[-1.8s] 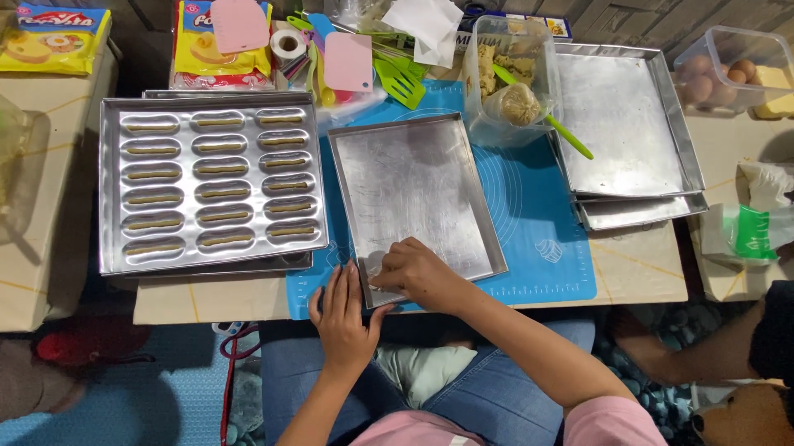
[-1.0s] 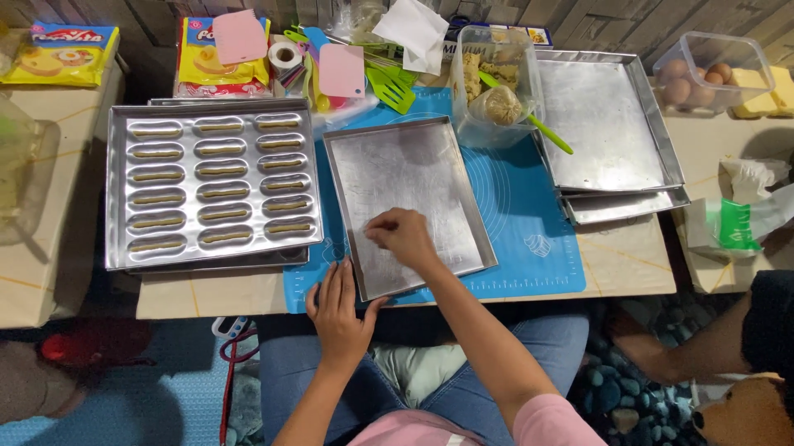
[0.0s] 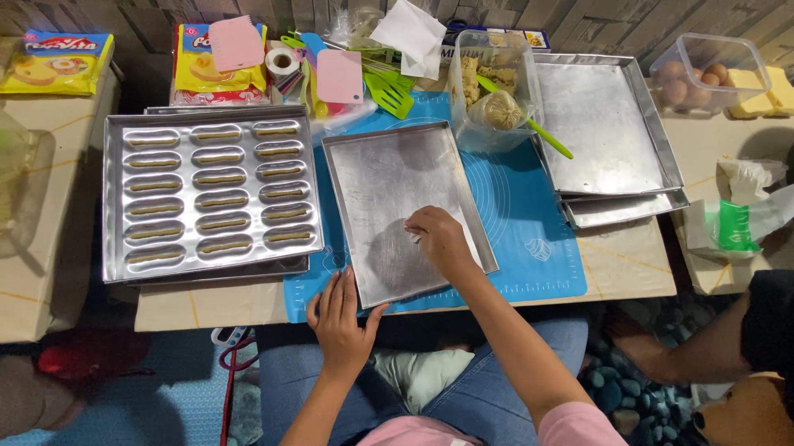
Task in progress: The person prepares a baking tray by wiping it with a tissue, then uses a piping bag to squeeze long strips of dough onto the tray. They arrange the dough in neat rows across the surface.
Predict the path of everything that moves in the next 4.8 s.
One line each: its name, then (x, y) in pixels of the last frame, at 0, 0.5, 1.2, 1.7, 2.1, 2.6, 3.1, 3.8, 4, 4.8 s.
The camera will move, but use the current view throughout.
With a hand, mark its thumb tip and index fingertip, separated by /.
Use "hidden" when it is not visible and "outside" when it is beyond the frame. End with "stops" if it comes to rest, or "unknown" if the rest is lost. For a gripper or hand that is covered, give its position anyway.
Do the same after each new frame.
small crumpled tissue wad: (412, 232) (409, 230) (360, 155) (345, 199) (340, 184) (335, 167) hidden hidden hidden (454, 248)
left hand: (387, 303)/(351, 273) (386, 302)/(350, 271) (380, 299)/(357, 263) (386, 303)/(357, 262) (387, 301)/(350, 259) (379, 296)/(351, 262) (383, 301)/(338, 258) (380, 299)/(347, 258) (380, 300)/(345, 258) (376, 304)/(351, 261)
right hand: (409, 229)/(406, 225) (411, 225)/(406, 227) (358, 148)/(356, 144) (345, 198)/(339, 199) (370, 248)/(363, 246) (334, 161)/(331, 166) (356, 236)/(350, 238) (366, 289)/(360, 289) (369, 284)/(362, 296) (461, 250)/(455, 247)

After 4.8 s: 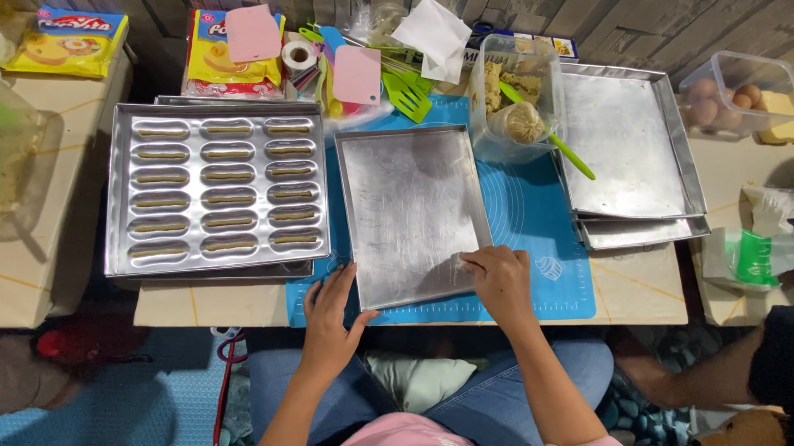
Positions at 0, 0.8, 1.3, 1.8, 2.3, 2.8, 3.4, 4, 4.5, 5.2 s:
small crumpled tissue wad: (460, 259) (388, 258) (448, 240) (461, 226) (462, 172) (424, 132) (430, 127) (436, 122) stops
white tissue sheet: (432, 31) (432, 31) (432, 31) (432, 31) (432, 31) (432, 31) (432, 31) (426, 25) (423, 23) outside
left hand: (376, 311)/(354, 266) (361, 304)/(352, 267) (357, 301)/(352, 266) (356, 301)/(347, 265) (354, 302)/(343, 265) (354, 307)/(349, 269) (355, 306)/(355, 273) (362, 312)/(359, 276) (363, 315)/(360, 277) (355, 316)/(359, 277)
right hand: (467, 261)/(461, 258) (388, 253)/(385, 251) (460, 238)/(446, 242) (465, 222)/(457, 218) (459, 168)/(456, 162) (430, 128)/(423, 128) (428, 62)/(434, 67) (447, 22)/(450, 37) (438, 54)/(438, 52) outside

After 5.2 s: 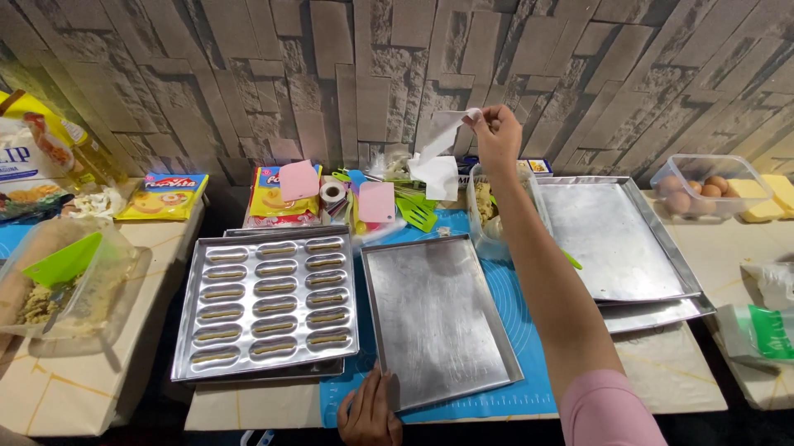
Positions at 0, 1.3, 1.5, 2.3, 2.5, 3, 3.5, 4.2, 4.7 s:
white tissue sheet: (440, 141) (452, 318) (451, 324) (449, 323) (448, 321) (453, 324) (449, 314) (474, 327) (474, 301)
left hand: (387, 413)/(389, 374) (394, 410)/(391, 374) (394, 411)/(392, 374) (395, 409)/(393, 374) (395, 411)/(394, 374) (412, 389)/(412, 365) (450, 315)/(432, 289) (488, 335)/(475, 296) (488, 295)/(477, 261)
right hand: (476, 113)/(476, 118) (455, 343)/(452, 297) (455, 344)/(453, 286) (452, 325)/(444, 281) (476, 311)/(463, 307) (465, 363)/(456, 339) (466, 362)/(456, 345) (513, 356)/(509, 333) (518, 362)/(510, 334)

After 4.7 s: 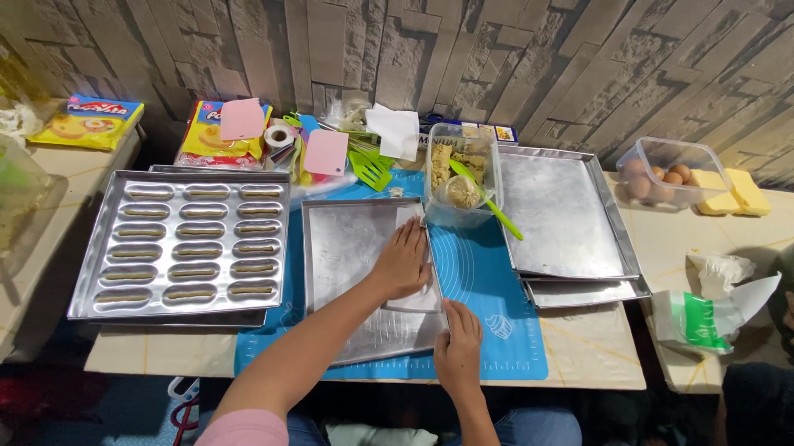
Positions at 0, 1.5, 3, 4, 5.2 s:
white tissue sheet: (416, 266) (413, 255) (409, 254) (344, 250) (347, 295)
left hand: (431, 263)/(426, 227) (430, 254)/(423, 220) (429, 248)/(421, 214) (359, 235)/(323, 210) (374, 305)/(327, 265)

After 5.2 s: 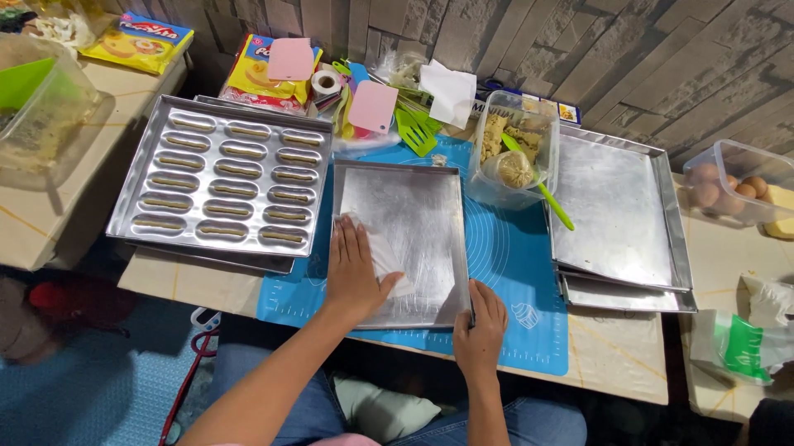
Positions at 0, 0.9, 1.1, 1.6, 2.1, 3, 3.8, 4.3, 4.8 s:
white tissue sheet: (376, 258) (448, 212) (453, 228) (441, 297) (426, 293) (341, 323) (403, 234) (366, 210) (435, 287)
left hand: (400, 272)/(360, 224) (463, 233)/(457, 191) (462, 251)/(460, 212) (455, 317)/(457, 268) (338, 329)/(338, 287) (333, 321)/(310, 282) (332, 323)/(334, 293) stops
right hand: (470, 311)/(471, 282) (468, 313)/(468, 282) (467, 311)/(468, 282) (465, 307)/(468, 283) (436, 287)/(419, 274) (334, 301)/(334, 306) (369, 268)/(402, 223) (334, 245)/(340, 213) (397, 313)/(431, 277)

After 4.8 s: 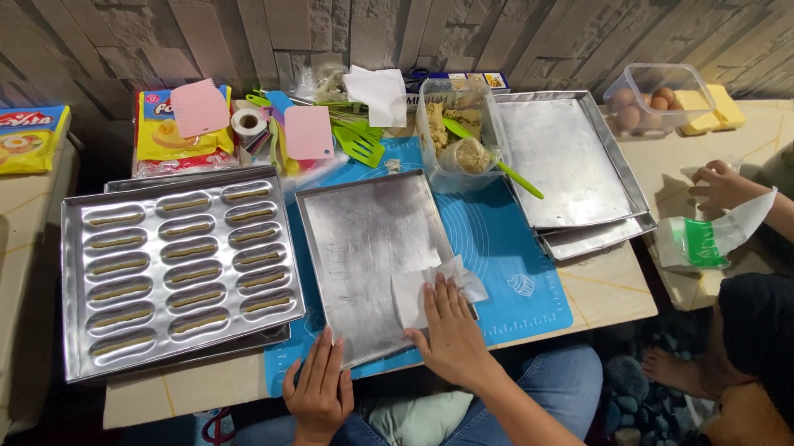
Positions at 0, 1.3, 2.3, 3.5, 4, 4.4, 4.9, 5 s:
shallow rectangular metal baking tray: (382, 265) (382, 266) (386, 263) (419, 306) (425, 304) stops
white tissue sheet: (434, 291) (350, 144) (358, 161) stops
dough-filled piping bag: (468, 156) (468, 156) (460, 147) (462, 293) (452, 305) (451, 309) (430, 314) (423, 314)
left hand: (346, 369)/(342, 339) (347, 367)/(343, 344) (358, 362)/(351, 357) (415, 394)/(409, 371) (456, 347)/(432, 304) (454, 333)/(418, 288) (437, 339)/(410, 294) (431, 336)/(400, 293)
right hand: (407, 329)/(427, 282) (381, 126)/(371, 111) (444, 152)/(453, 127) (478, 297)/(467, 271) (478, 319)/(461, 292) (455, 318)/(462, 305) (450, 334)/(443, 316) (447, 334)/(436, 315)

